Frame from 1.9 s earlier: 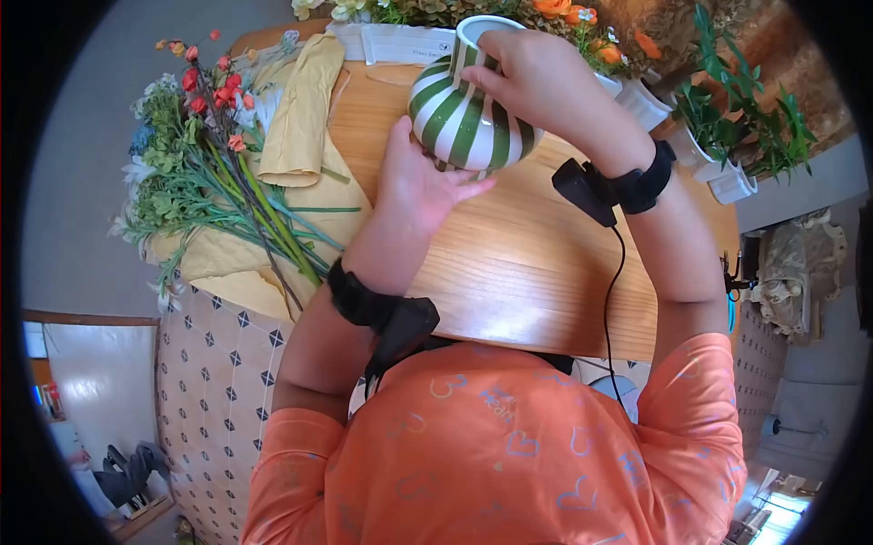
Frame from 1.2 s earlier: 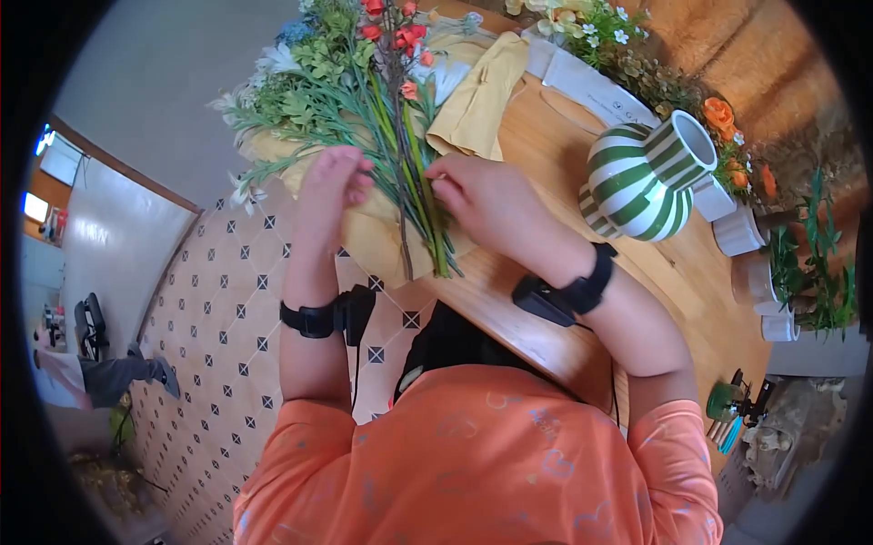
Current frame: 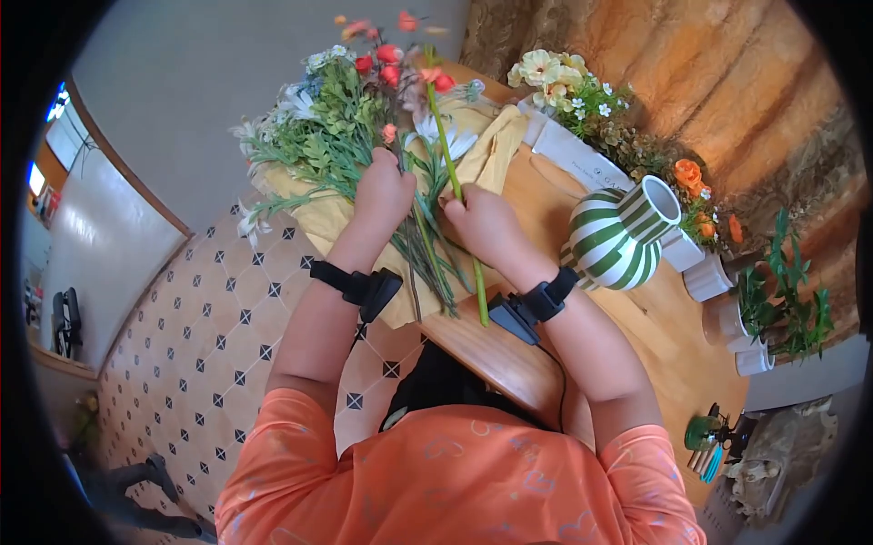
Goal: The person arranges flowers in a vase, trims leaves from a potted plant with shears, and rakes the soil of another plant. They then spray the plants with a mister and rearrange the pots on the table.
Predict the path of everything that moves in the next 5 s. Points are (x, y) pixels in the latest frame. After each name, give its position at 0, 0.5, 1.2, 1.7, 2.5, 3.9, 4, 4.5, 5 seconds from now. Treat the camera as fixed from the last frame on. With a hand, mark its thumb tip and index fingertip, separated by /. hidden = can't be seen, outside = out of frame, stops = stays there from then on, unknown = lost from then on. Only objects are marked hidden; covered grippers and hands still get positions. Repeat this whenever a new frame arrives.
mauve orchid with green stem: (450, 166) (537, 118) (758, 121) (729, 156) (716, 139) stops
brown branch with large red blossoms: (398, 143) (393, 143) (436, 138) (436, 138) (389, 154) (740, 163) (718, 163) (764, 148) (661, 116)
left hand: (406, 175)/(389, 162) (412, 177)/(395, 165) (749, 164)/(731, 134) (669, 207)/(656, 167) (416, 181)/(417, 192) (709, 177)/(709, 170) (684, 176)/(682, 168) (756, 149)/(757, 144) (629, 197)/(635, 178)
right hand: (451, 200)/(466, 195) (507, 178)/(506, 170) (685, 175)/(687, 170) (686, 188)/(688, 176) (431, 234)/(437, 219) (827, 146)/(816, 123) (783, 142)/(772, 127) (831, 128)/(820, 103) (649, 152)/(663, 143)

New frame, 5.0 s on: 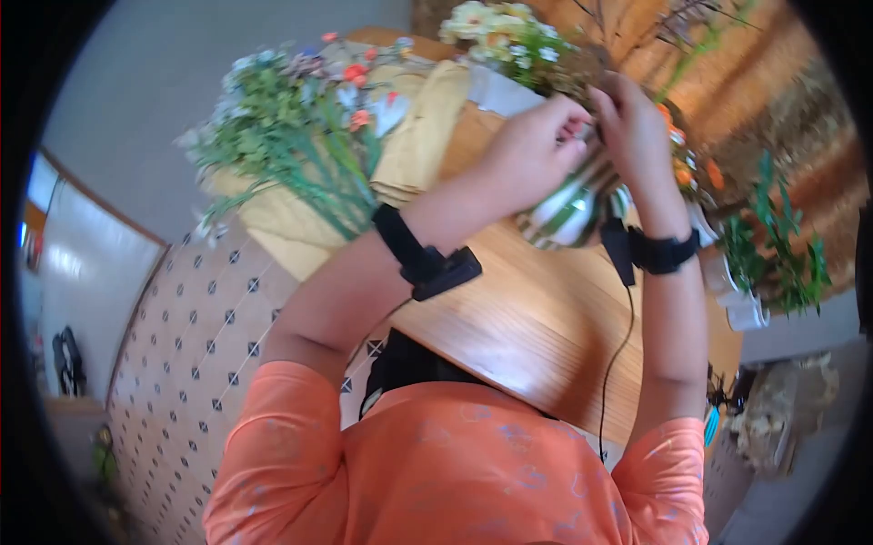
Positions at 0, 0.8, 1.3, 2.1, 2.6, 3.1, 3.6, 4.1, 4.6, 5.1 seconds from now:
brown branch with small coral blossoms: (362, 120) (370, 135) (434, 58) (688, 57) (707, 97) (706, 83) stops
mauve orchid with forked green stem: (341, 143) (341, 143) (341, 143) (341, 143) (341, 143) (341, 143) (344, 118) (434, 90) (549, 10) (662, 49)
left hand: (574, 143)/(580, 121) (358, 182)/(349, 155) (377, 196)/(362, 168) (748, 47)/(757, 30) (626, 176)/(642, 138) (422, 156)/(398, 127) (330, 176)/(326, 165) (347, 152)/(345, 129) outside outside
right hand: (596, 90)/(613, 79) (379, 181)/(389, 177) (422, 121)/(409, 119) (650, 111)/(650, 102) (657, 148)/(679, 130) (484, 210)/(490, 184) (385, 203)/(392, 200) (436, 213)/(433, 194) (591, 160)/(591, 156) (629, 146)/(642, 134)

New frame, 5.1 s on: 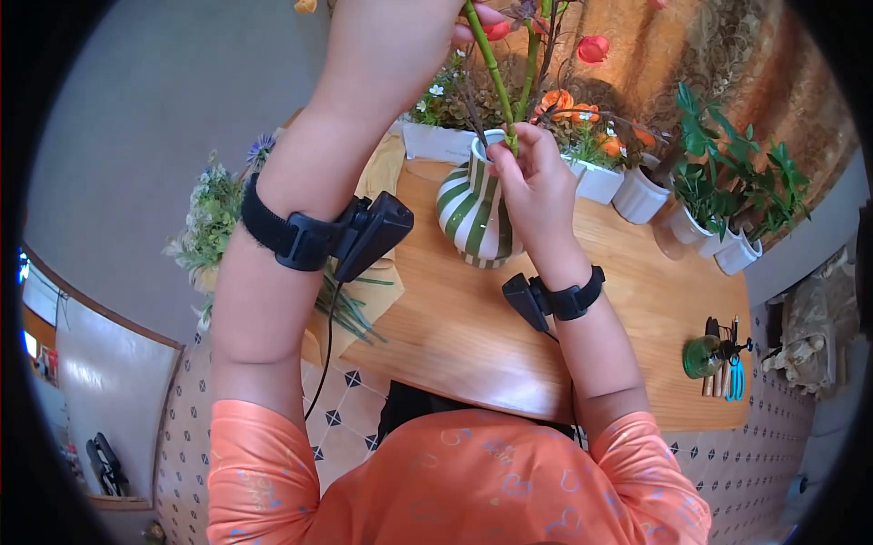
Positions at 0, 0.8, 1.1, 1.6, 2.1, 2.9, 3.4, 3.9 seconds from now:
mauve orchid with forked green stem: (484, 48) (474, 49) (450, 45) (465, 59) (439, 50) (446, 62) (468, 78) (463, 107)
right hand: (495, 150)/(507, 132) (514, 163)/(525, 156) (525, 179)/(536, 173) (562, 205)/(580, 200) (554, 215)/(575, 212) (519, 206)/(498, 213) (525, 184)/(543, 178) (513, 178)/(499, 179)

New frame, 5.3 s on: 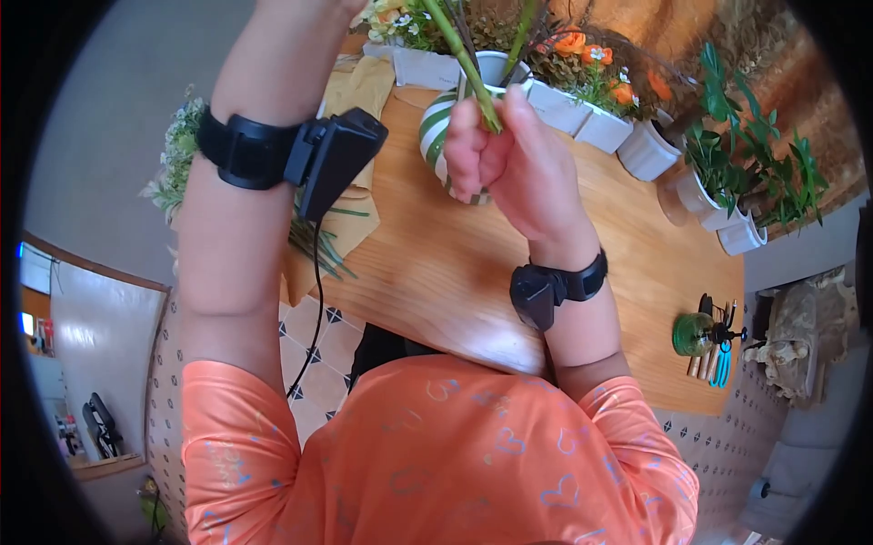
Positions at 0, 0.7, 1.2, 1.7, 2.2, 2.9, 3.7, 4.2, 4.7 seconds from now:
mauve orchid with forked green stem: (450, 38) (405, 8) outside outside (430, 12) outside stops
purple spiky flower stem: hidden (196, 136) (196, 136) (196, 136) (196, 136) (196, 136) (174, 108) (97, 199) outside
right hand: (512, 88)/(478, 138) (460, 117)/(446, 158) (510, 30)/(508, 28) (468, 55)/(486, 54) (466, 67)/(483, 64) (309, 190)/(311, 169) (290, 184)/(294, 169) (351, 184)/(340, 162) (503, 71)/(505, 52)

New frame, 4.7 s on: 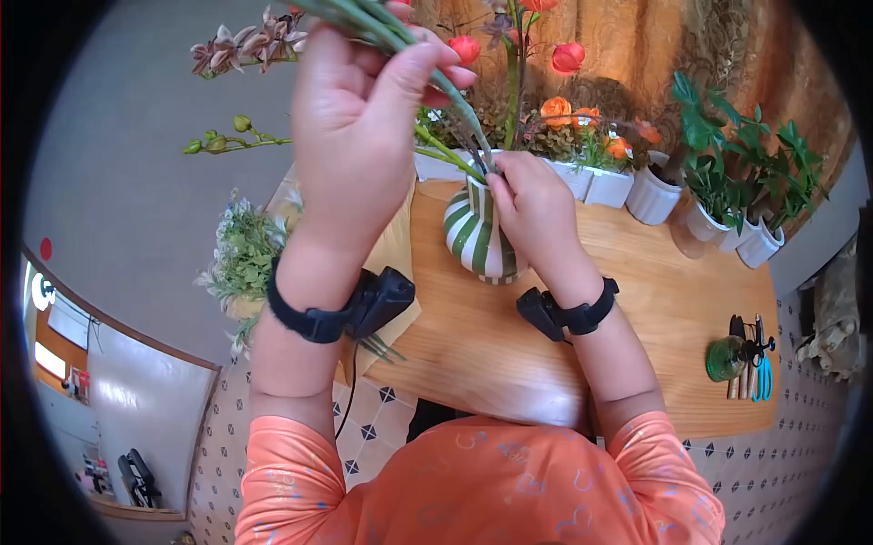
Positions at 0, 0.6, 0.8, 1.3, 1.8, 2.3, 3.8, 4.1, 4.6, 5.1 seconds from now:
purple spiky flower stem: (389, 34) (492, 69) (546, 70) (559, 73) (640, 90) stops
leafy sprig with tiny white flowers: (250, 238) (250, 238) (250, 238) (250, 238) (250, 238) (251, 258) (489, 58) (508, 72) (504, 26) (504, 26)
left hand: (405, 45)/(398, 13) (504, 113)/(497, 115) (521, 139)/(516, 128) (503, 206)/(516, 168) (335, 270)/(331, 254) (305, 298)/(301, 286) (489, 149)/(494, 133) (495, 192)/(496, 154) (315, 278)/(300, 263) (311, 294)/(309, 283)
right hand: (496, 175)/(494, 159) (501, 153)/(512, 154) (516, 156)/(530, 159) (524, 152)/(543, 158) (371, 297)/(376, 287) (332, 310)/(339, 301) (504, 174)/(506, 144) (513, 180)/(515, 154) (353, 322)/(352, 309) (350, 304)/(358, 296)

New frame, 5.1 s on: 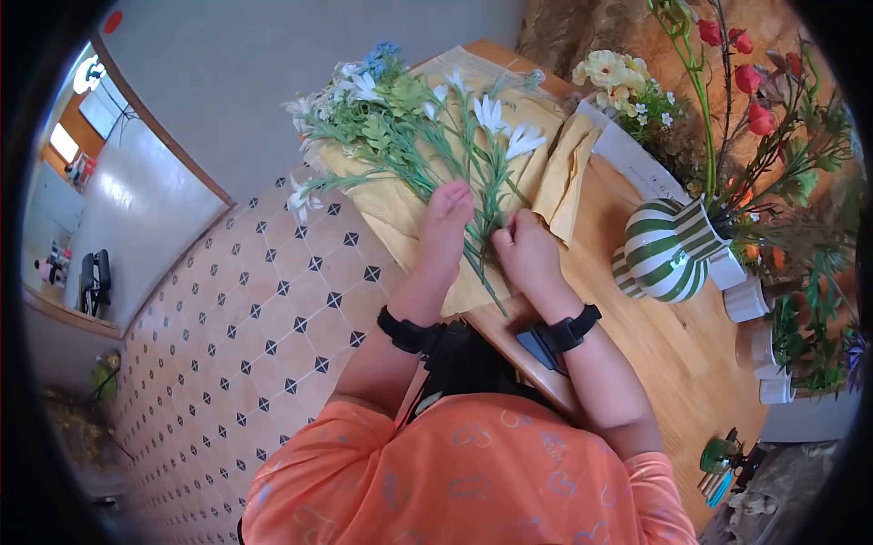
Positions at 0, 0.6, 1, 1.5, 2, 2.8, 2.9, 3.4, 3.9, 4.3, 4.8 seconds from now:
white star-shaped flower stem: (439, 136) (492, 93) (527, 107) (512, 127) (454, 117) (753, 165) (753, 168) (731, 113) (738, 98) (737, 120) (755, 129)
left hand: (468, 198)/(463, 182) (465, 196)/(455, 177) (469, 196)/(453, 179) (535, 164)/(551, 159) (525, 157)/(544, 142) unknown
right hand: (502, 233)/(512, 228) (546, 216)/(550, 204) (596, 251)/(601, 234) (593, 286)/(599, 266) (592, 307)/(591, 284) (761, 237)/(765, 220) (751, 247)/(751, 231) (780, 248)/(788, 227) (769, 241)/(774, 221) (769, 247)/(775, 224) (757, 244)/(762, 221)

